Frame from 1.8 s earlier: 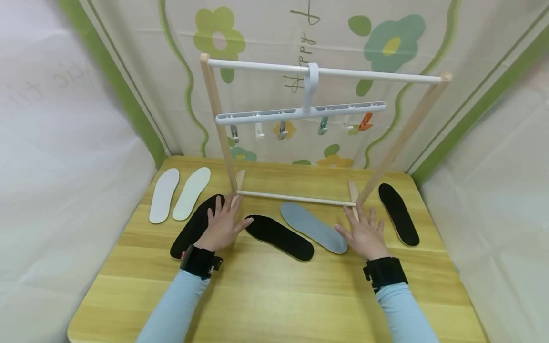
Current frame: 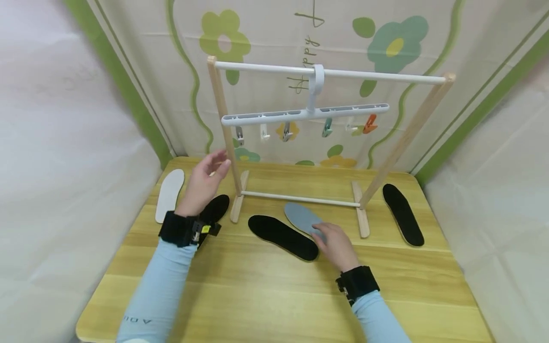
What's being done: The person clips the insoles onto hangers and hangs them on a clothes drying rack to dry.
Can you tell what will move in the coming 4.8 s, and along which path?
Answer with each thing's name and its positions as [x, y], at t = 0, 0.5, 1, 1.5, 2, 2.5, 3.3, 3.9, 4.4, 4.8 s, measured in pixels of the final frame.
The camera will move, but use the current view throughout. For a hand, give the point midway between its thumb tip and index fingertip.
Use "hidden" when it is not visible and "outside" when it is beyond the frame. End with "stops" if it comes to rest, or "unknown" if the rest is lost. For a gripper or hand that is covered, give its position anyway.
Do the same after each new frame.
black insole: [283, 236] [283, 236] [283, 236] [278, 237] [279, 235] [272, 214] [260, 203] [256, 196] stops
left hand: [226, 156] [231, 131] [242, 135] [242, 136] [242, 136] [242, 138] stops
right hand: [313, 233] [291, 231] [283, 228] [279, 234] [279, 230] [276, 209] [268, 201] [266, 195] [264, 192] [264, 190]

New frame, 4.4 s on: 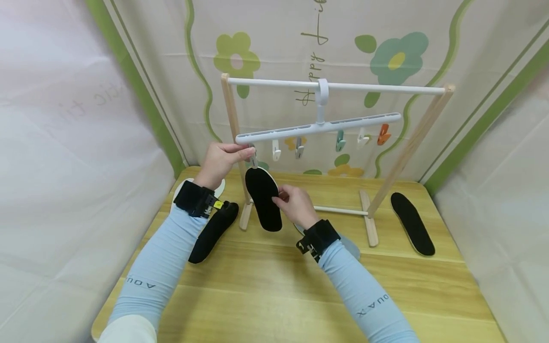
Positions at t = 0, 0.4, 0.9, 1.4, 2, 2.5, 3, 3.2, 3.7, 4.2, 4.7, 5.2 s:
black insole: [264, 199] [264, 197] [263, 195] [262, 192] [262, 192] [260, 186] stops
left hand: [252, 149] [253, 149] [253, 149] [252, 148] [254, 149] [254, 149] [254, 148] [254, 148] [254, 149] [256, 150] [252, 149] [238, 159]
right hand: [273, 197] [273, 196] [272, 194] [271, 191] [270, 190] [270, 189] [276, 191] [280, 192] [290, 195] [301, 199] [313, 205] [329, 215]

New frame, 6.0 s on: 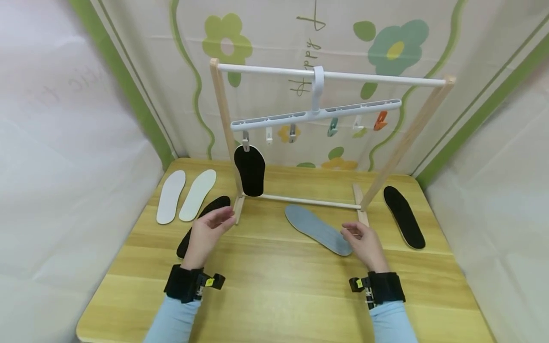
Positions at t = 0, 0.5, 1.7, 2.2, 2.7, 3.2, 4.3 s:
gray-blue insole: [318, 230] [318, 230] [318, 230] [318, 230] [317, 229] [315, 228] [301, 196]
left hand: [232, 215] [243, 232] [259, 157] [267, 133] [271, 129] [274, 131] [275, 135]
right hand: [344, 229] [345, 234] [334, 224] [331, 222] [324, 227] [321, 229] [310, 200]

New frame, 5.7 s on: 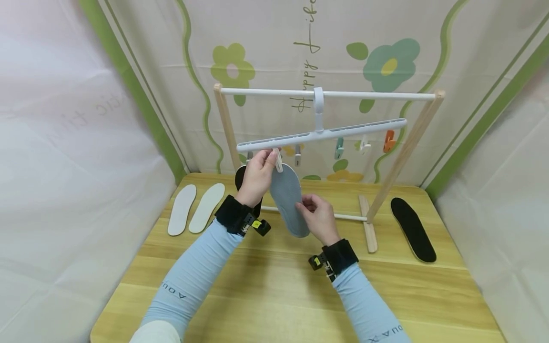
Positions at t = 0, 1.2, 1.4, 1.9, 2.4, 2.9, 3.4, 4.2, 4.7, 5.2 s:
gray-blue insole: [289, 200] [282, 194] [283, 194] [285, 193] [289, 195] [286, 193] [282, 193] [279, 183] stops
left hand: [278, 149] [279, 150] [281, 152] [284, 160] [284, 170] [284, 184] [282, 201] [264, 246] [261, 255] [246, 261]
right hand: [298, 203] [288, 197] [289, 195] [291, 194] [293, 195] [296, 195] [322, 202] [405, 230] [426, 234] [428, 229]

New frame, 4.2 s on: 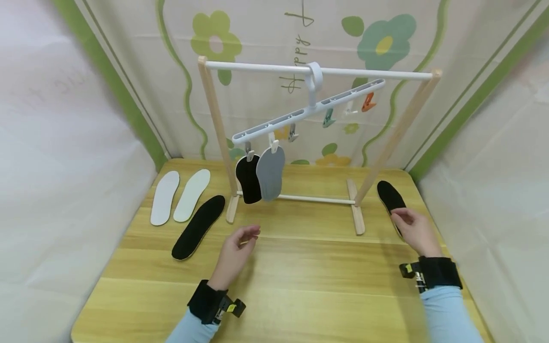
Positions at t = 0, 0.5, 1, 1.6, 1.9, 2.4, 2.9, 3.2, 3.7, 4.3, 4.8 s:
black insole: [394, 205] [394, 205] [394, 205] [402, 202] [399, 201] [397, 200] [400, 204] [400, 207] [405, 211] [403, 219] [399, 224]
left hand: [257, 235] [253, 245] [238, 251] [237, 250] [234, 246] [229, 242] [226, 238] [228, 229] [234, 211] [250, 193] [270, 169]
right hand: [395, 214] [414, 217] [415, 212] [409, 201] [404, 197] [401, 202] [403, 199] [409, 199] [413, 202] [407, 207] [400, 211]

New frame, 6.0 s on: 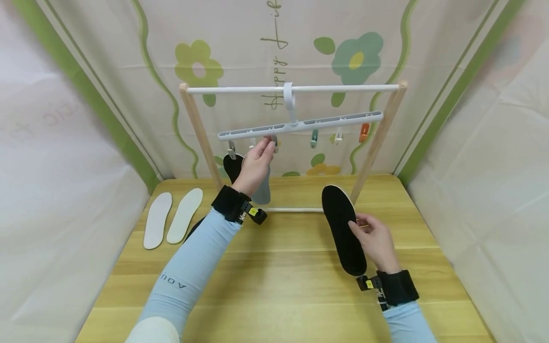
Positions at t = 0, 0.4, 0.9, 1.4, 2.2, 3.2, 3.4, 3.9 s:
black insole: [344, 231] [324, 222] [303, 210] [296, 205] [292, 203] [291, 193] [291, 191] [286, 186]
left hand: [272, 137] [277, 140] [282, 144] [286, 146] [286, 145] [285, 145] [284, 146] [276, 146]
right hand: [353, 220] [332, 214] [313, 207] [307, 202] [302, 199] [300, 191] [301, 189] [295, 186]

